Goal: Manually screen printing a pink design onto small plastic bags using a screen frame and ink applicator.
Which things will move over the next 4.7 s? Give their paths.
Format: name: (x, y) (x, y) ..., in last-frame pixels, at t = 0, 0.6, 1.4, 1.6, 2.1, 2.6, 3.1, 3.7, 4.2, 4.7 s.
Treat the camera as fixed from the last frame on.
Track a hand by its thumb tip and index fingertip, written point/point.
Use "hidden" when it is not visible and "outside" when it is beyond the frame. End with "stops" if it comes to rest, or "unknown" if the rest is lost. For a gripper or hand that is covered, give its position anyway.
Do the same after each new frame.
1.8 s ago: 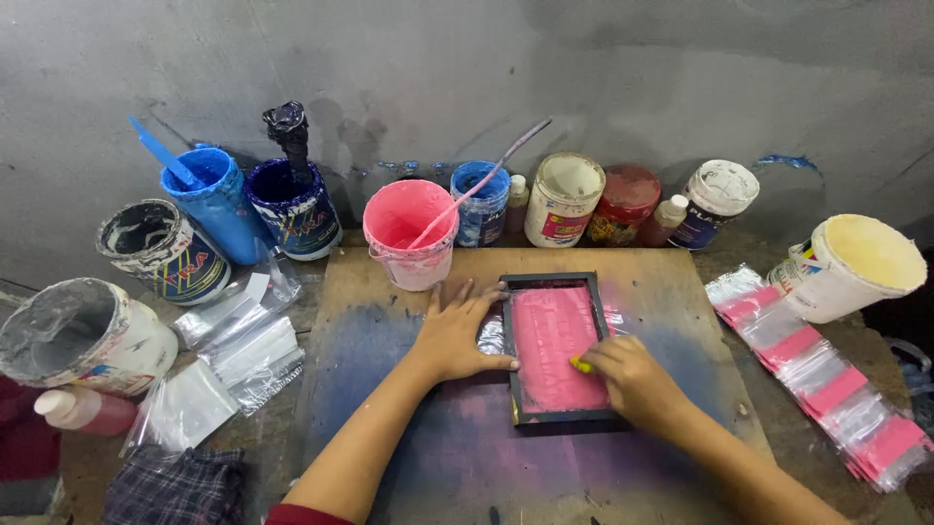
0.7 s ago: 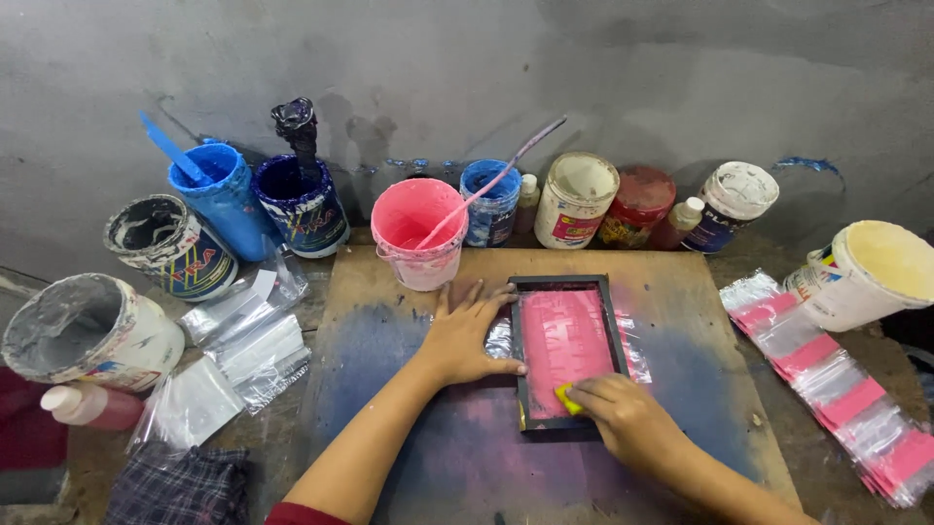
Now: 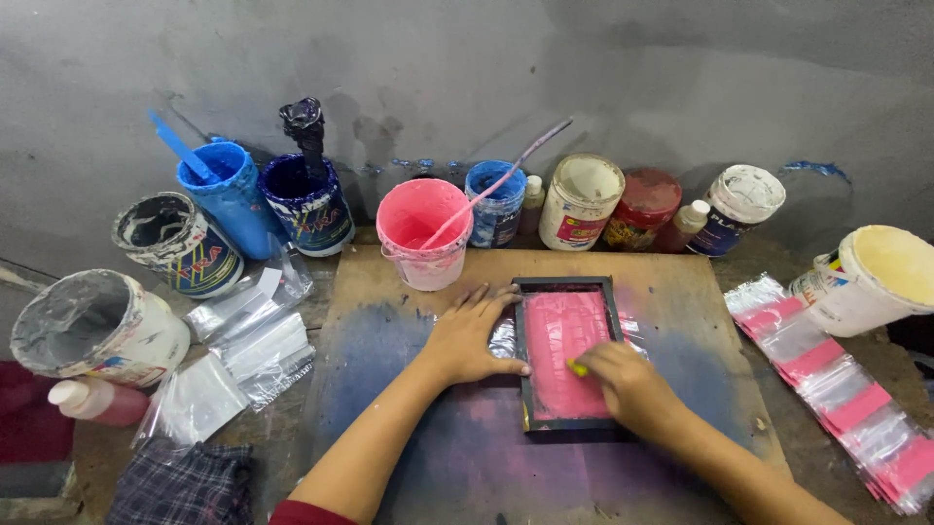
small yellow squeegee: (578, 367) (545, 302) (573, 376) (580, 312) (589, 394) (582, 294) (597, 389) (564, 310) (579, 402) (572, 298)
right hand: (609, 378)/(577, 362) (562, 309)/(540, 304) (605, 382)/(567, 379) (586, 314)/(573, 309) (605, 396)/(587, 389) (587, 295)/(582, 293) (617, 390)/(593, 383) (577, 312)/(560, 308) (602, 403)/(576, 396) (576, 294)/(573, 286)

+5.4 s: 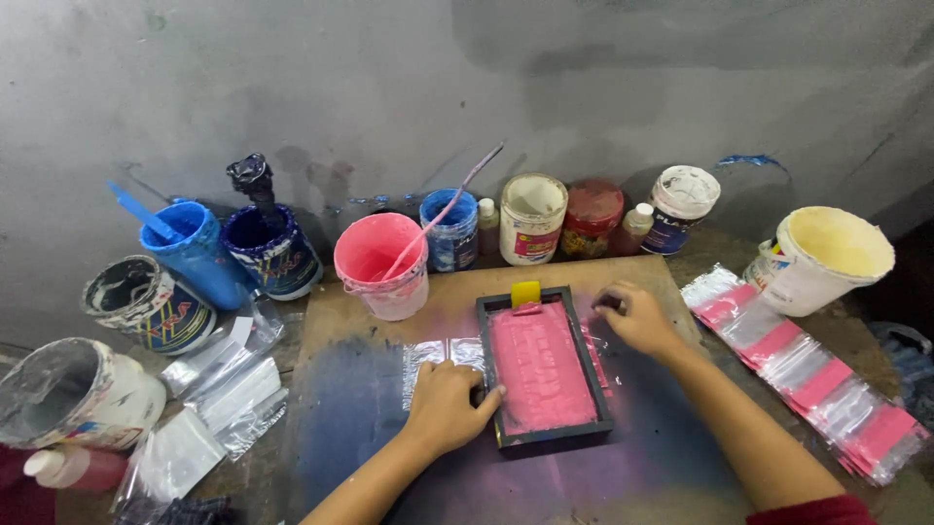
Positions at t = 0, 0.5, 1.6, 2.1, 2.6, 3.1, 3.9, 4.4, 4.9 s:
black screen printing frame with pink ink: (541, 367) (540, 365) (530, 355) (476, 370) stops
small yellow squeegee: (525, 295) (525, 295) (525, 295) (525, 295) (525, 295) (525, 295) (525, 295) (465, 301) (467, 314)
strip of clear plastic bags with thin pink stripes: (470, 359) (473, 354) (538, 349) stops
left hand: (502, 390)/(469, 408) (498, 386)/(472, 408) (479, 377)/(456, 400) (427, 393)/(403, 417) (436, 393)/(414, 416) (437, 392)/(413, 417) (414, 380)/(406, 357) (437, 359)/(421, 314) (439, 396)/(426, 316)
right hand: (597, 309)/(595, 310) (595, 325)/(594, 325) (598, 326)/(598, 325) (601, 324)/(600, 322) (553, 368)/(538, 360) (551, 375)/(535, 363) (555, 358)/(545, 352) (501, 296)/(486, 283) (482, 319)/(475, 312)

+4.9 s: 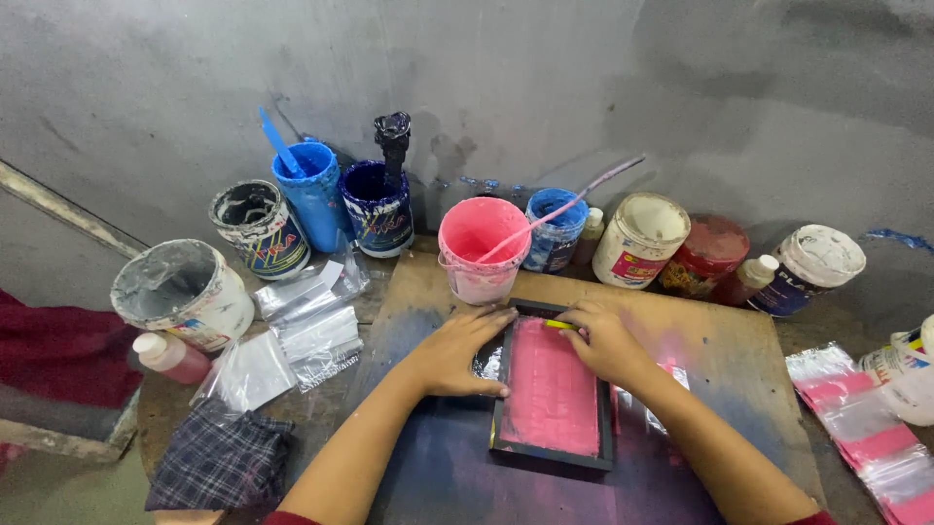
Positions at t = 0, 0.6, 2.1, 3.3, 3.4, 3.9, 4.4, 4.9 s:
small yellow squeegee: (559, 324) (553, 412) (541, 392) (534, 435) (540, 413) (549, 343) (560, 424) (567, 373)
pink ink bucket with stirring stick: (483, 251) (483, 251) (483, 251) (483, 251) (483, 251) (466, 246) (457, 247) (457, 247)
right hand: (562, 331)/(556, 322) (580, 422)/(562, 420) (560, 405)/(548, 402) (557, 434)/(535, 430) (569, 413)/(544, 417) (572, 352)/(548, 335) (589, 425)/(557, 427) (587, 376)/(569, 371)

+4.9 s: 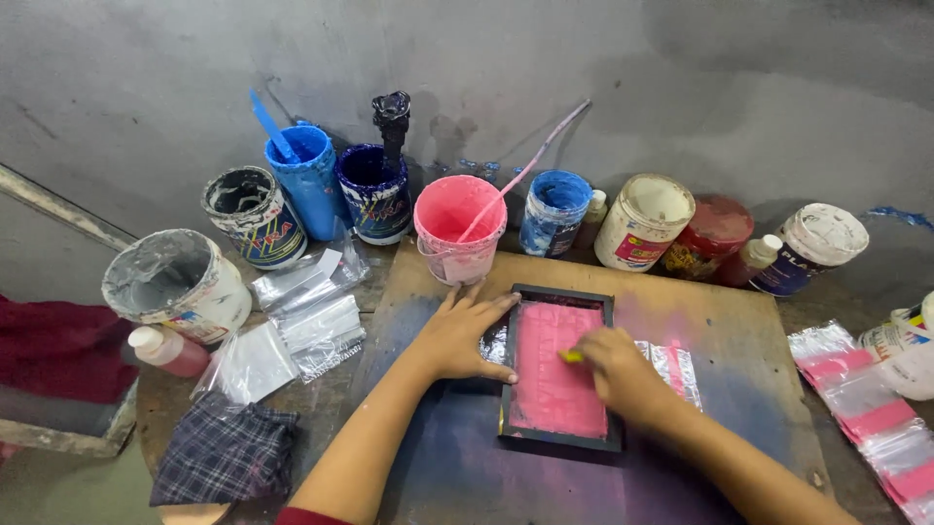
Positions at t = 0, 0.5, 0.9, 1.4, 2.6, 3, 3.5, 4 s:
small yellow squeegee: (572, 356) (570, 383) (543, 342) (559, 415) (574, 348) (584, 311) (617, 283) (617, 283)
left hand: (522, 385)/(518, 296) (521, 384)/(518, 296) (521, 384)/(517, 294) (513, 386)/(517, 294) (521, 389)/(521, 297) (512, 374)/(486, 368) (516, 374)/(493, 389) (513, 369)/(488, 390)
right hand: (591, 358)/(573, 354) (585, 377)/(575, 374) (574, 344)/(556, 340) (585, 413)/(576, 418) (579, 319)/(574, 304) (567, 286)/(566, 276) (649, 376)/(641, 369) (648, 380)/(642, 376)

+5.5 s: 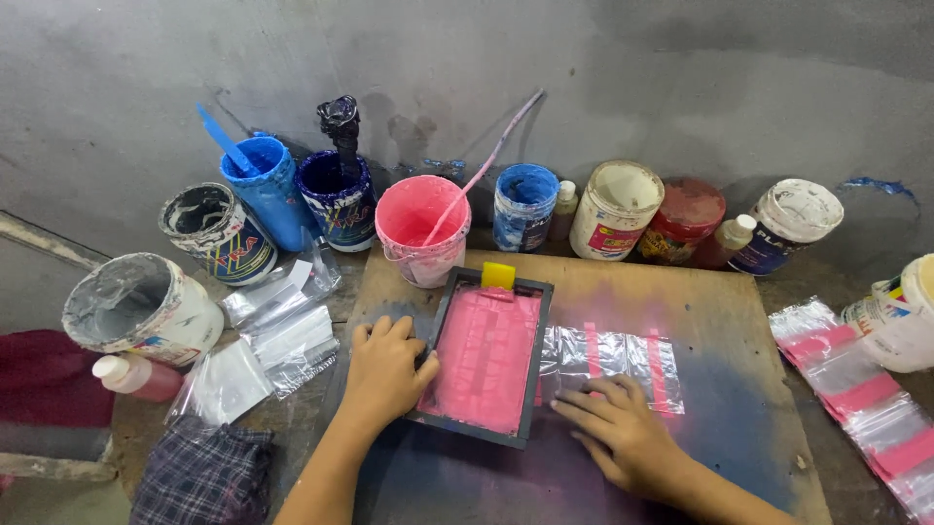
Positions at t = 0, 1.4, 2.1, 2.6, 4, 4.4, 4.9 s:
strip of clear plastic bags with thin pink stripes: (595, 363) (595, 369) (599, 367) (613, 368) (622, 370) (629, 368) (631, 365)
left hand: (435, 355)/(415, 362) (420, 362)/(399, 378) stops
right hand: (577, 431)/(555, 405) (674, 348)/(670, 347) (678, 355)/(682, 333) (693, 353)/(691, 328) (712, 366)/(696, 326) (711, 348)/(715, 319) (618, 398)/(602, 387)

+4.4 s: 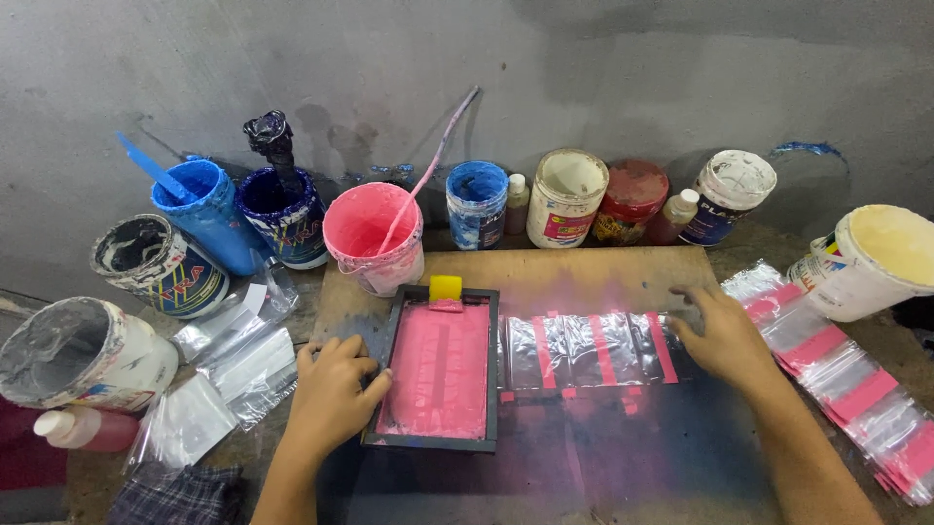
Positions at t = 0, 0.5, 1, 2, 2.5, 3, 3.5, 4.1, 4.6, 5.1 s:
black screen printing frame with pink ink: (438, 369) (440, 365) (441, 366) (443, 362) (447, 364) (472, 352) (498, 360) stops
left hand: (388, 373)/(369, 393) (388, 370)/(371, 392) (387, 369)/(372, 391) (393, 368)/(374, 389) (395, 370)/(378, 386) (422, 364)/(406, 383) (450, 374)/(435, 389) stops
right hand: (670, 320)/(671, 292) (587, 380)/(572, 371) (556, 404)/(538, 370) (539, 408)/(524, 362) (533, 406)/(518, 364) (550, 385)/(534, 352) (574, 378)/(560, 363) stops

